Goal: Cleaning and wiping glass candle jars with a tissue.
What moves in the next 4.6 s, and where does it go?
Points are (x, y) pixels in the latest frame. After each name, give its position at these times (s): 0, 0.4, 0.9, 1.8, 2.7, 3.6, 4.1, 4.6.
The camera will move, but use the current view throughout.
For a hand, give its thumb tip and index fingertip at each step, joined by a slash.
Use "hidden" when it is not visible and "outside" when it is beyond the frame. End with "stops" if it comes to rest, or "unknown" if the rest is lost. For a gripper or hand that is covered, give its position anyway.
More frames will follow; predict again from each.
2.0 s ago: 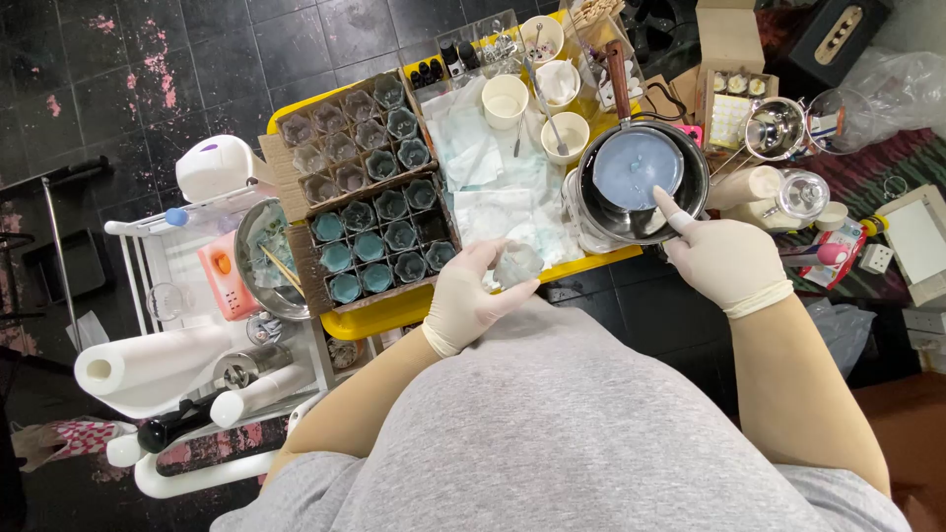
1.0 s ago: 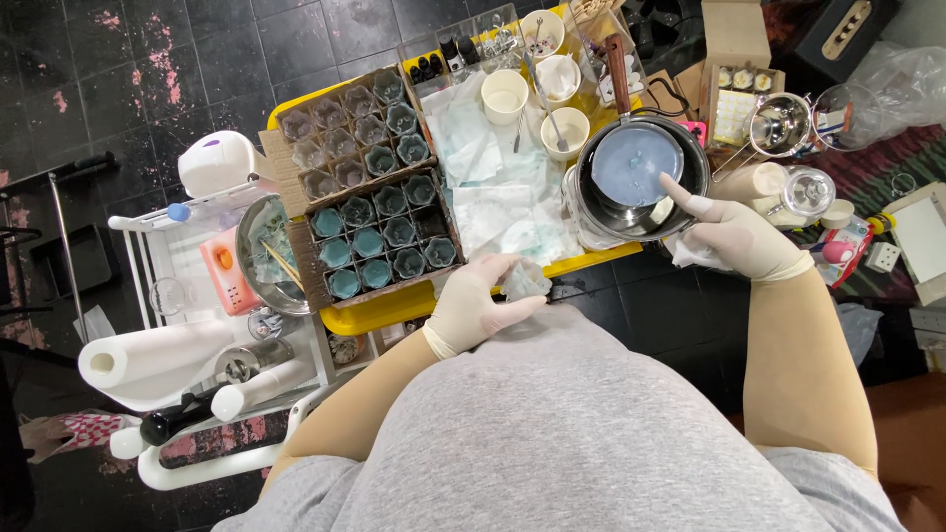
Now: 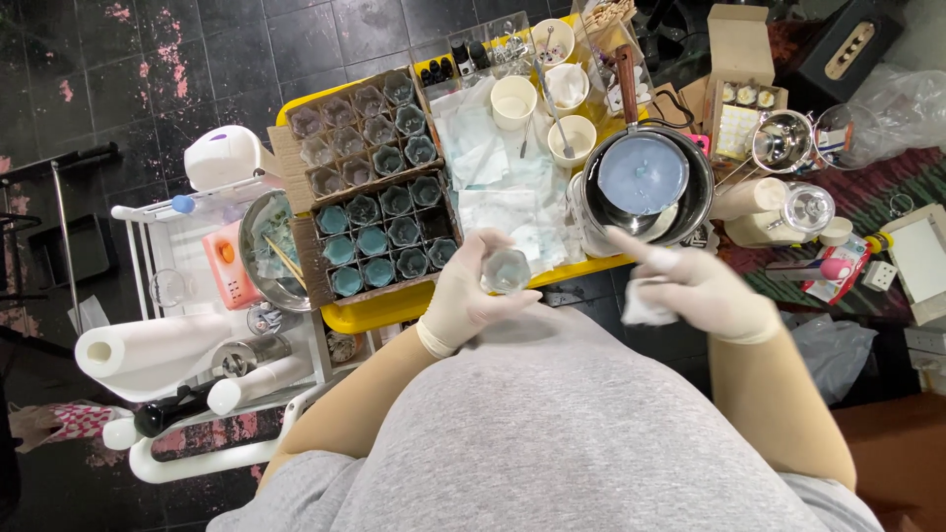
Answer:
faceted glass candle jar: (506, 270) (488, 259) (499, 260) (502, 257) (503, 266) stops
white tissue: (647, 303) (564, 315) (550, 307) (571, 313) hidden (702, 292) (707, 271) (700, 263)
left hand: (533, 298)/(511, 245) (521, 273)/(487, 237) (506, 265)/(501, 225) (505, 272)/(498, 223) (506, 278)/(503, 234) (514, 278)/(505, 229) (516, 283)/(502, 232) (518, 287)/(504, 235)
right hand: (643, 298)/(610, 235) (564, 314)/(521, 248) (550, 304)/(514, 251) (566, 306)/(543, 244) (680, 254)/(668, 192) (705, 264)/(666, 222) (705, 244)/(681, 207) (702, 253)/(691, 251)

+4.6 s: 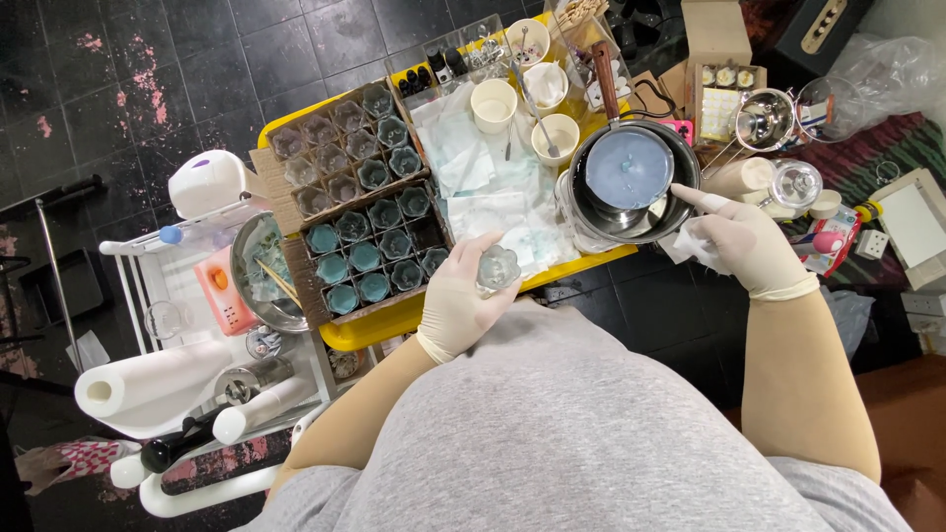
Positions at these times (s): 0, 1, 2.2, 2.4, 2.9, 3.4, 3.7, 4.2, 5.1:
faceted glass candle jar: (498, 267) (495, 264) (487, 268) (506, 273) (514, 280) (480, 261) (469, 268) (473, 277) (425, 237)
white tissue: (695, 247) (655, 259) (555, 218) (523, 236) (521, 247) (513, 254) (489, 251) (487, 276) (543, 257)
left hand: (516, 284)/(498, 233) (519, 286)/(500, 237) (514, 291)/(498, 242) (521, 293)/(513, 254) (540, 305)/(512, 254) (514, 282)/(475, 233) (503, 280)/(470, 248) (514, 303)/(494, 264) (471, 249)/(420, 225)
right hand: (696, 237)/(685, 236) (663, 237)/(645, 196) (578, 220)/(568, 196) (552, 237)/(530, 228) (541, 229)/(506, 267) (519, 266)/(509, 259) (506, 285)/(487, 230) (519, 308)/(486, 279) (560, 248)/(525, 246)

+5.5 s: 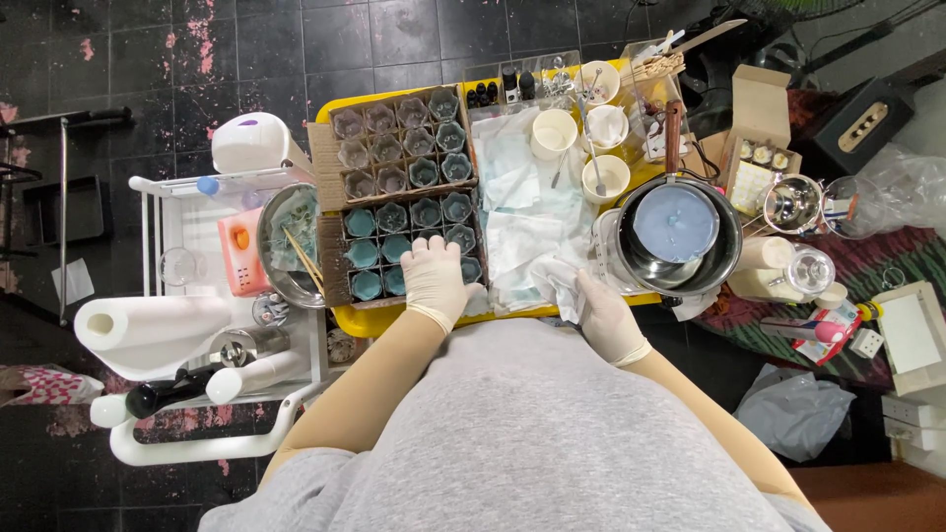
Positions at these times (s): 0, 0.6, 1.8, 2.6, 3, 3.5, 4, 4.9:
faceted glass candle jar: (469, 269) hidden (485, 276) (492, 271) (508, 301) (523, 283) (526, 289) (601, 287)
white tissue: (560, 281) (555, 280) (539, 273) (554, 258) (548, 302) (551, 275) (546, 275) (607, 304)
left hand: (478, 290)/(453, 258) (470, 284)/(447, 271) (497, 296)/(482, 264) (475, 289)/(501, 242) (509, 341)/(517, 285) (521, 311)/(501, 228) (508, 308)/(522, 276) (591, 313)/(637, 268)
right hand: (582, 273)/(547, 266) (575, 270)/(540, 257) (546, 272)/(526, 251) (581, 251)/(544, 237) (541, 313)/(524, 281) (537, 307)/(536, 252) (566, 269)/(553, 253) (651, 314)/(659, 271)

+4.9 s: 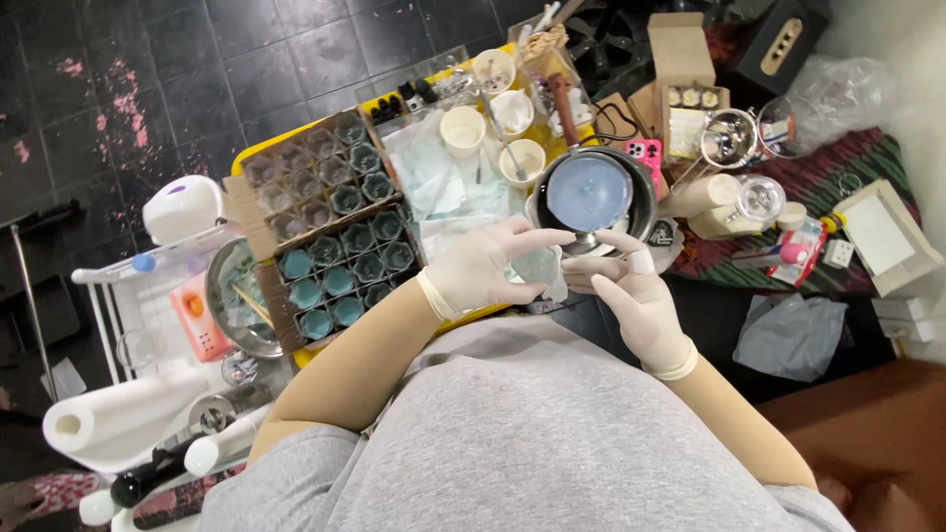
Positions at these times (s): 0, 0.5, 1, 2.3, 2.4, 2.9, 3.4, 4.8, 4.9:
faceted glass candle jar: (534, 266) (544, 261) (543, 263) (475, 305) (470, 309) (451, 302) (465, 280) (478, 286) (476, 285)
white tissue: (551, 281) (559, 290) (559, 292) (506, 264) (512, 266) (531, 309) (515, 306) (531, 308) (534, 309)
left hand: (539, 293)/(570, 239) (547, 289)/(579, 233) (547, 293)/(579, 232) (483, 337)/(488, 291) (480, 340)/(486, 299) (457, 319)/(419, 245) (490, 302)/(454, 234) (492, 322)/(476, 254) (492, 321)/(473, 244)
right hand: (599, 280)/(598, 237) (605, 262)/(594, 231) (605, 256)/(585, 229) (511, 303)/(505, 230) (514, 297)/(509, 235) (533, 328)/(497, 260) (509, 325)/(480, 246) (507, 271)/(485, 265) (511, 276)/(487, 262)

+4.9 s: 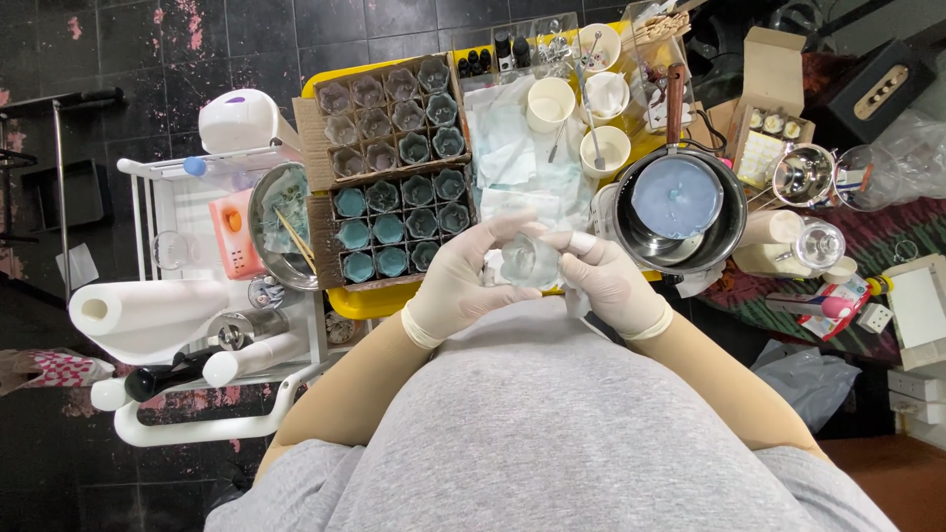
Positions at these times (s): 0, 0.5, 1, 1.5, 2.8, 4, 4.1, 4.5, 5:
faceted glass candle jar: (525, 262) (530, 250) (509, 252) (512, 247) (522, 243) (523, 262) (525, 261) (533, 272) (507, 264)
white tissue: (575, 299) (567, 288) (558, 278) (544, 295) (632, 302) (686, 282) (691, 281) (590, 262) (517, 276)
left hand: (537, 300)/(534, 219) (530, 281)/(522, 203) (531, 284)/(510, 221) (533, 267)/(515, 217) (549, 265)/(517, 220) (545, 284)/(526, 241) (545, 285)/(529, 239) (554, 303)/(542, 245) (537, 285)/(526, 250)
right hand: (560, 260)/(536, 242) (559, 272)/(553, 235) (544, 283)/(535, 233) (538, 299)/(529, 225) (639, 266)/(619, 236) (726, 266)/(716, 217) (709, 263)/(704, 219) (601, 265)/(614, 206) (534, 292)/(516, 274)

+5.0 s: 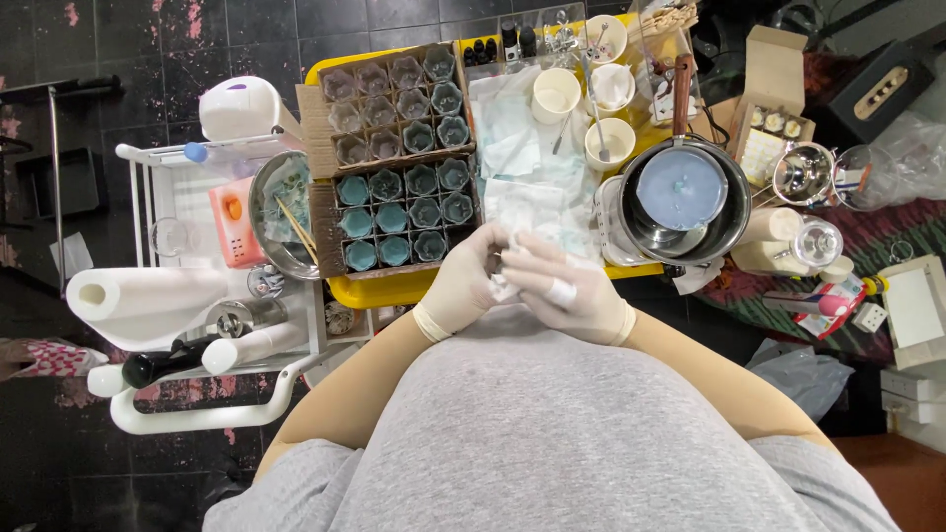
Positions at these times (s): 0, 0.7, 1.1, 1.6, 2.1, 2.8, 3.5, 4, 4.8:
faceted glass candle jar: (500, 263) (486, 255) (513, 286) (490, 264) (463, 247) (475, 243) (460, 231) (497, 265) (442, 238)
white tissue: (510, 275) (534, 248) (528, 249) (507, 228) (524, 219) (496, 242) (511, 274) (493, 234) (544, 257)
left hand: (530, 285)/(519, 250) (509, 285)/(491, 236) (528, 322)/(515, 268) (510, 293)/(490, 245) (494, 266)/(465, 227) (489, 262)/(482, 230) (484, 248)/(459, 200) (513, 289)/(513, 250) (462, 254)/(436, 226)
right hand: (527, 291)/(509, 274) (570, 241)/(561, 248) (528, 235)/(523, 234) (528, 235)/(523, 240) (567, 215)/(573, 214) (513, 263)/(499, 233) (523, 260)/(500, 257) (522, 252)/(499, 232) (566, 241)/(556, 259)

